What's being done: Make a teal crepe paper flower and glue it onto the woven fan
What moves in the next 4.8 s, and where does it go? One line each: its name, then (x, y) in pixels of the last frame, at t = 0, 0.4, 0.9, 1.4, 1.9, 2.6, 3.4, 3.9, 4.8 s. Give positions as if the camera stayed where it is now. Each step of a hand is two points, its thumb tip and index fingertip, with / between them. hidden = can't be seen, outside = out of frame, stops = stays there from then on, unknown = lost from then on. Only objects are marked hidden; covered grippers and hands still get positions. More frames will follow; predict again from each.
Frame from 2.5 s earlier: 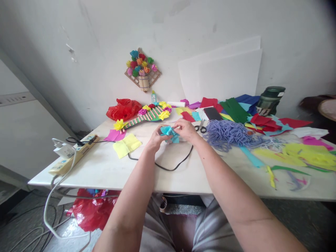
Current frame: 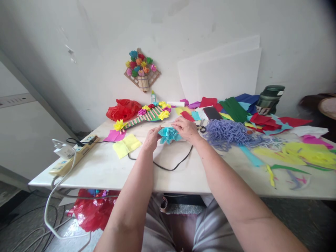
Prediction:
teal crepe paper flower: (169, 135) (168, 134) (168, 134) (164, 131) (162, 130) (159, 129) (162, 130) stops
white hot glue gun: hidden hidden hidden (174, 138) (172, 137) (183, 125) (185, 121) (183, 122) (182, 123)
left hand: (163, 125)/(165, 129) (161, 124)/(164, 130) (162, 127)/(165, 127) (158, 123)/(161, 125) (155, 122)/(158, 124) (151, 121)/(155, 126) (155, 122)/(159, 125) stops
right hand: (172, 126)/(170, 126) (174, 128)/(171, 126) (174, 128)/(170, 127) (177, 125)/(176, 128) (176, 141)/(174, 134) (184, 132)/(184, 130) (182, 131)/(182, 129) (179, 131)/(180, 129) (177, 131)/(177, 126)

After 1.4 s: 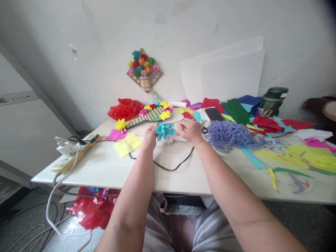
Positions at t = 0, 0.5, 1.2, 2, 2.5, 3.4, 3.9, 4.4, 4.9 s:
teal crepe paper flower: (165, 131) (163, 130) (160, 129) (163, 130) (164, 131) (164, 131) (164, 131) (163, 130) (157, 127)
white hot glue gun: (175, 139) (174, 137) (185, 125) (187, 121) (185, 123) (184, 123) (183, 123) (183, 124) (186, 123)
left hand: (160, 122)/(162, 125) (157, 122)/(160, 124) (153, 121)/(157, 126) (157, 122)/(161, 125) (158, 122)/(162, 126) (159, 123)/(162, 126) (158, 123)/(161, 126) (157, 123)/(160, 126) (152, 123)/(153, 126)
right hand: (178, 125)/(178, 128) (178, 141)/(175, 134) (186, 133)/(185, 131) (184, 131)/(184, 130) (180, 132)/(182, 129) (178, 131)/(179, 126) (178, 131)/(178, 125) (179, 131)/(178, 125) (180, 130)/(182, 128)

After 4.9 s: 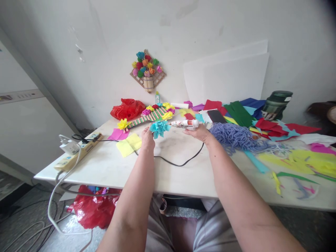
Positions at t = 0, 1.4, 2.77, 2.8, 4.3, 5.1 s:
teal crepe paper flower: (160, 128) (169, 134) (172, 135) (172, 135) (165, 130) (162, 129)
white hot glue gun: (189, 124) (179, 138) stops
left hand: (155, 124)/(156, 126) (165, 126)/(168, 126) (172, 137)/(170, 126) (173, 137)/(170, 126) (166, 131)/(162, 125) (163, 130)/(159, 124)
right hand: (183, 132)/(184, 129) (178, 127)/(177, 122) (176, 130)/(173, 129) (176, 130)/(173, 128) (179, 128)/(179, 129) (180, 127)/(181, 129)

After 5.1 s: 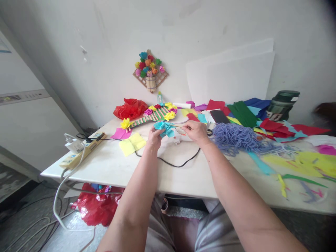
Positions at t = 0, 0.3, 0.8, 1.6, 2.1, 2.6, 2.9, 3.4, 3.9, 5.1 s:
teal crepe paper flower: (165, 129) (165, 129) (162, 128) (161, 128) (163, 129) (165, 129) (164, 128) (168, 129) (175, 130) (174, 143)
thin wooden stick: (176, 126) (176, 126) (175, 126) (176, 126) (177, 126) (178, 126) (180, 125) (184, 118) (188, 116) (176, 128)
left hand: (166, 129)/(162, 124) (165, 129)/(161, 124) (164, 128)/(160, 125) (163, 128)/(158, 125) (164, 128)/(161, 124) (167, 130)/(162, 123) (165, 128)/(159, 123) (169, 129)/(163, 122) (175, 134)/(171, 123) (173, 133)/(171, 135)
right hand: (183, 127)/(183, 129) (183, 127)/(183, 129) (181, 126)/(182, 130) (183, 127)/(183, 129) (184, 127)/(184, 129) (185, 126)/(185, 128) (187, 125)/(186, 127) (179, 126)/(180, 131) (183, 125)/(186, 130) (175, 132)/(183, 136)

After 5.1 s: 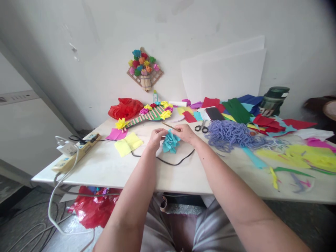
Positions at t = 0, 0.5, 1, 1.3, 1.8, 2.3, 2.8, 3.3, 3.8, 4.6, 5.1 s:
left hand: (168, 132)/(167, 134) (165, 130)/(164, 132) (167, 131)/(166, 132) (167, 131)/(167, 132) (168, 131)/(168, 134) (168, 126)/(164, 135) (166, 126)/(165, 135) (167, 126)/(164, 135) (165, 125)/(163, 134) (168, 126)/(165, 135) (170, 127)/(167, 136)
right hand: (171, 131)/(178, 135) (174, 125)/(174, 129) (171, 129)/(168, 128) (171, 130)/(168, 128) (171, 131)/(168, 129) (173, 130)/(168, 128) (171, 131)/(170, 131) (171, 131)/(171, 133) (181, 120)/(180, 123) (181, 124)/(178, 124) (173, 131)/(169, 129)

